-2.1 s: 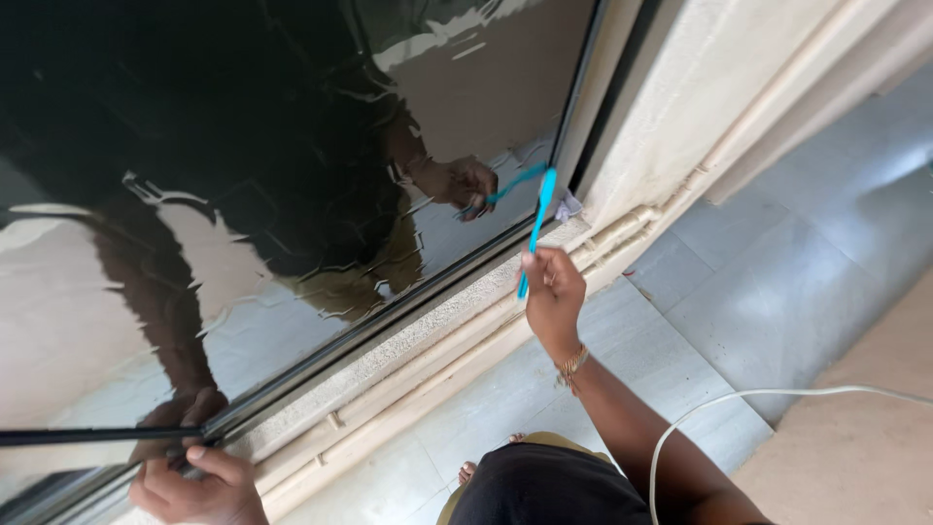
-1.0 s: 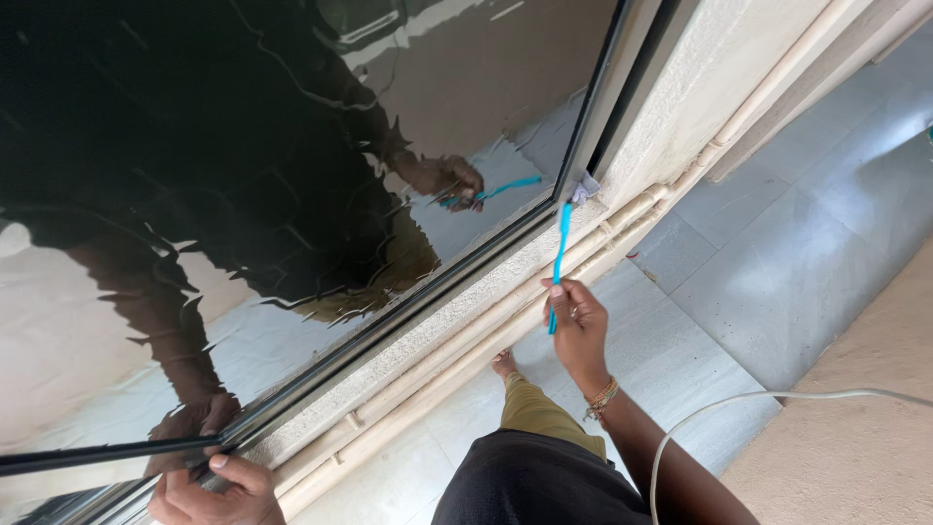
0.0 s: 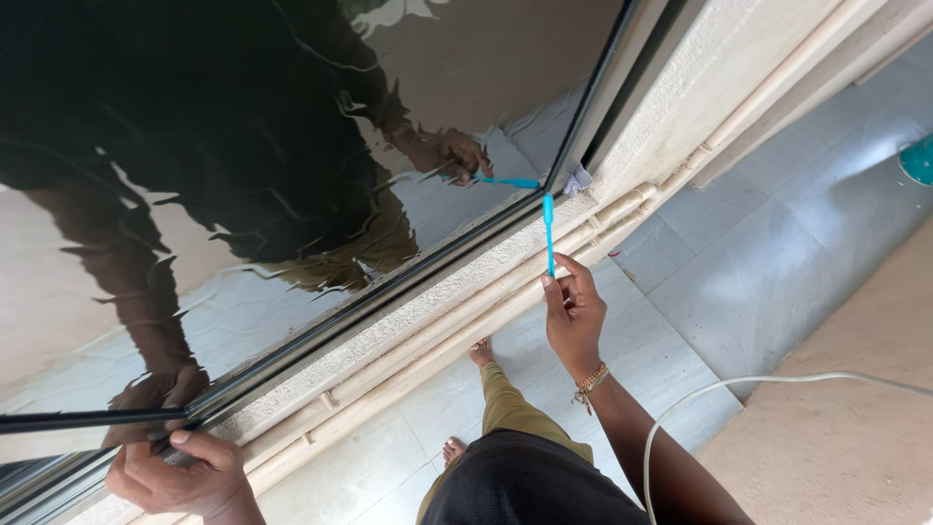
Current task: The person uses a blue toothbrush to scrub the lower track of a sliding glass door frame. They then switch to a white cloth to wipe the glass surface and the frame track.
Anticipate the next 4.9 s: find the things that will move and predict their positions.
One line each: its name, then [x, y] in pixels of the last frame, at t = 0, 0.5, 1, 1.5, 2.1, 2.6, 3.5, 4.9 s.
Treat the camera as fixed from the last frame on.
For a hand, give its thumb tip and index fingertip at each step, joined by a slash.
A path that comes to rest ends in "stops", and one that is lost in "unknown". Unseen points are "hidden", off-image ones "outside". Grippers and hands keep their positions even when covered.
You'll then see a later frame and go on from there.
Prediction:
blue toothbrush: [550, 248] [555, 238] [552, 235] [463, 295] [402, 328] [317, 368] [242, 421] [557, 262]
left hand: [171, 430]/[147, 432] [176, 432]/[157, 435] [176, 429]/[155, 430] [180, 430]/[156, 433] [170, 434]/[151, 432] [178, 428]/[156, 428] [195, 422]/[153, 430] [160, 449]/[138, 447]
right hand: [546, 280]/[555, 256] [558, 267]/[562, 249] [559, 264]/[556, 248] [479, 326]/[473, 310] [438, 348]/[423, 333] [373, 381]/[351, 368] [310, 424]/[277, 410] [559, 288]/[548, 284]

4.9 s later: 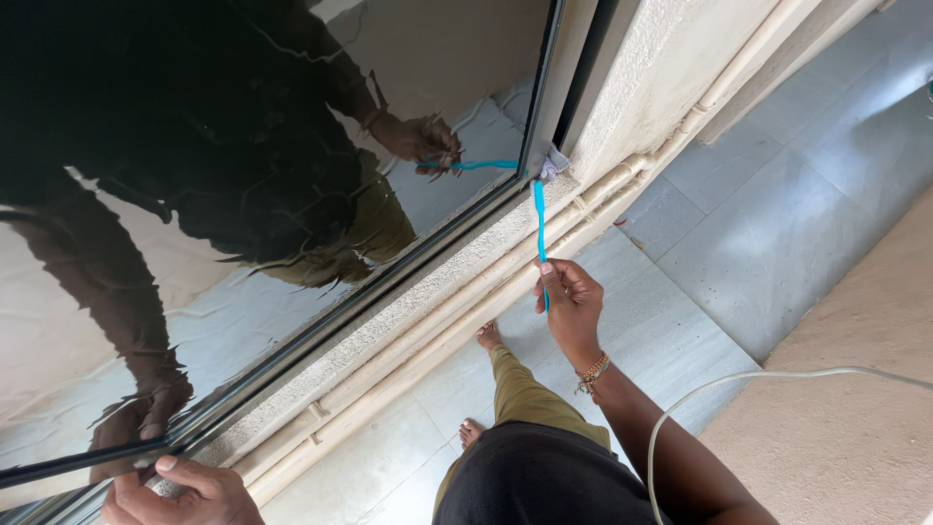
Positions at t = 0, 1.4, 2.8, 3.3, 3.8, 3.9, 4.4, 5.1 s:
blue toothbrush: [541, 241] [540, 233] [524, 303] [545, 280] [564, 268] [568, 263] [586, 283] [607, 286]
left hand: [154, 467]/[135, 466] [167, 461]/[156, 469] unknown
right hand: [545, 267]/[535, 264] [535, 252]/[533, 243] [520, 331]/[519, 318] [547, 308]/[547, 294] [559, 299]/[561, 286] [565, 299]/[566, 287] [579, 312]/[581, 302] [597, 314]/[603, 303]

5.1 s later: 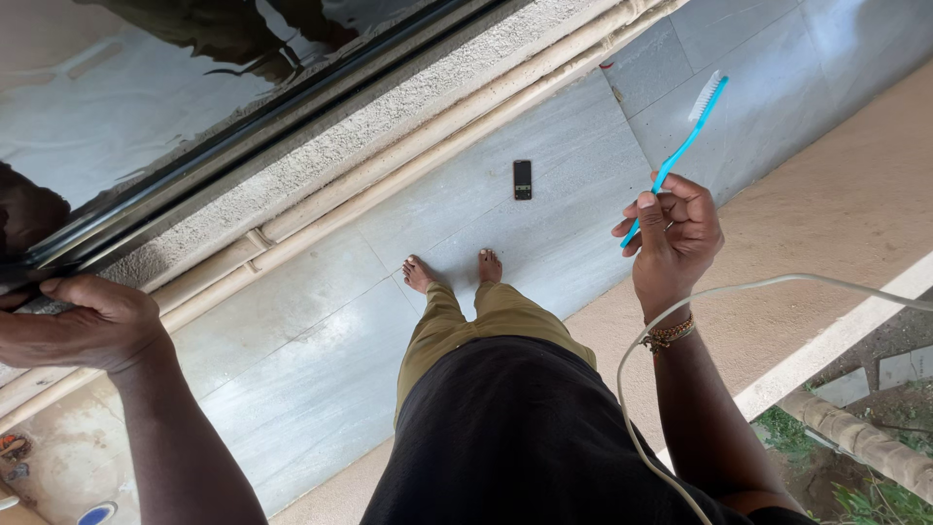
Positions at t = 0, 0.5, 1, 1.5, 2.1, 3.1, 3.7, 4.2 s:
blue toothbrush: [672, 159] [682, 147] [691, 134] [688, 123] [669, 107] [638, 102] outside [613, 4]
left hand: [46, 296]/[13, 275] [49, 291]/[3, 277] [49, 299]/[8, 288] [53, 308]/outside [87, 307]/outside [118, 282]/[44, 282] [123, 263]/[17, 248] [119, 273]/[27, 262]
right hand: [646, 193]/[656, 181] [655, 178]/[664, 166] [661, 166]/[669, 155] [655, 161]/[666, 148] [636, 145]/[653, 132] [600, 137]/[622, 122] [559, 40]/[578, 31] [595, 39]/[604, 25]

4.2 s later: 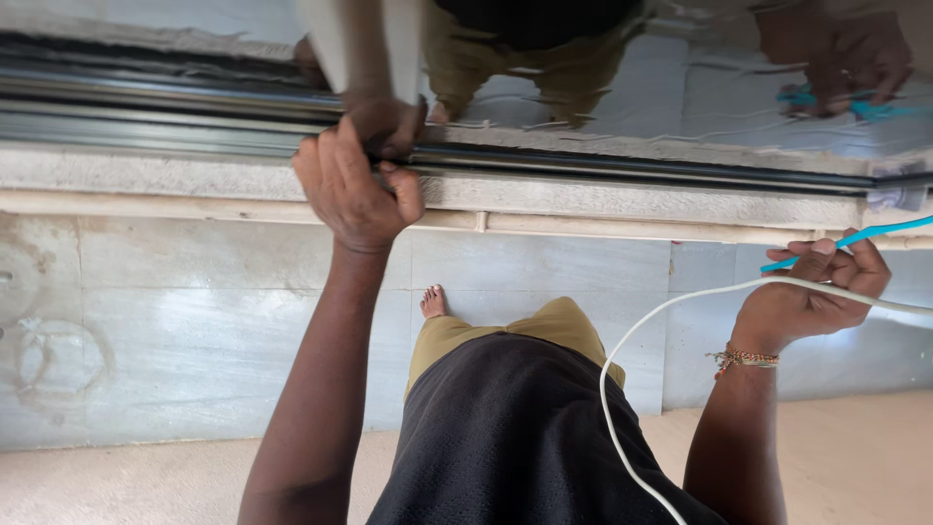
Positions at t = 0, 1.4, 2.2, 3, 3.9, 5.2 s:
blue toothbrush: [860, 235] [696, 386] [851, 276] [792, 252] [797, 241] [809, 259]
left hand: [385, 166]/[349, 116] [364, 177]/[336, 158] [367, 179]/[345, 159] [376, 172]/[353, 148] [375, 172]/[341, 135] [369, 180]/[345, 139]
right hand: [829, 247]/[839, 242] [680, 392]/[688, 397] [806, 284]/[855, 280] [750, 271]/[792, 254] [771, 245]/[781, 238] [775, 263]/[795, 255]

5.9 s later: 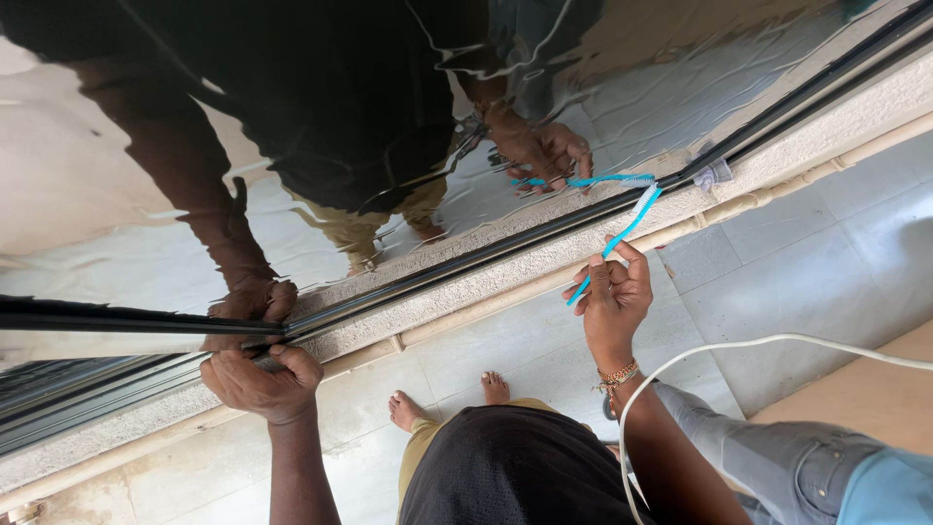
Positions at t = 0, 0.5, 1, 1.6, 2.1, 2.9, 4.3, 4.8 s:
blue toothbrush: [617, 241] [616, 244] [617, 246] [617, 245] [655, 226] [626, 233] [430, 315] [347, 334]
left hand: [270, 345]/[227, 341] [268, 353]/[232, 348] [269, 348]/[256, 341] [269, 348]/[254, 340] [270, 350]/[254, 342] [270, 347]/[252, 340] [273, 345]/[243, 329] [279, 341]/[241, 320]
right hand: [594, 258]/[604, 243] [592, 264]/[602, 246] [595, 264]/[603, 247] [595, 264]/[604, 245] [628, 241]/[659, 220] [605, 244]/[624, 230] [436, 333]/[430, 306] [390, 345]/[352, 326]

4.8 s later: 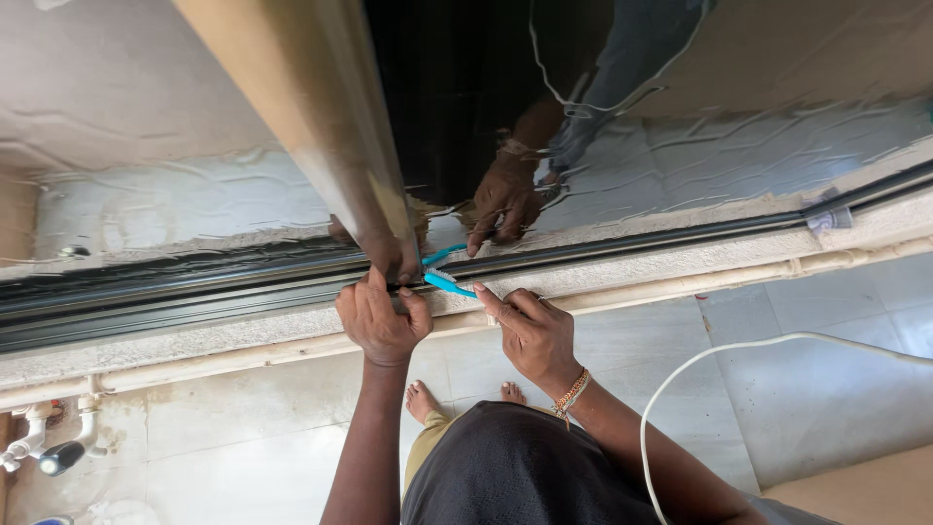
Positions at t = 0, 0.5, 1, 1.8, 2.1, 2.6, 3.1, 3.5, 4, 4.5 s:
blue toothbrush: [466, 293] [450, 275] [455, 236] [475, 274] [474, 276] [475, 272] [471, 210] [457, 276] [459, 286] [558, 278]
right hand: [500, 311]/[478, 285] [483, 282]/[464, 263] [479, 248]/[472, 225] [503, 291]/[495, 266] [496, 294]/[492, 266] [501, 287]/[494, 260] [485, 232]/[498, 204] [474, 292]/[471, 266] [495, 309]/[480, 280] [591, 297]/[582, 274]

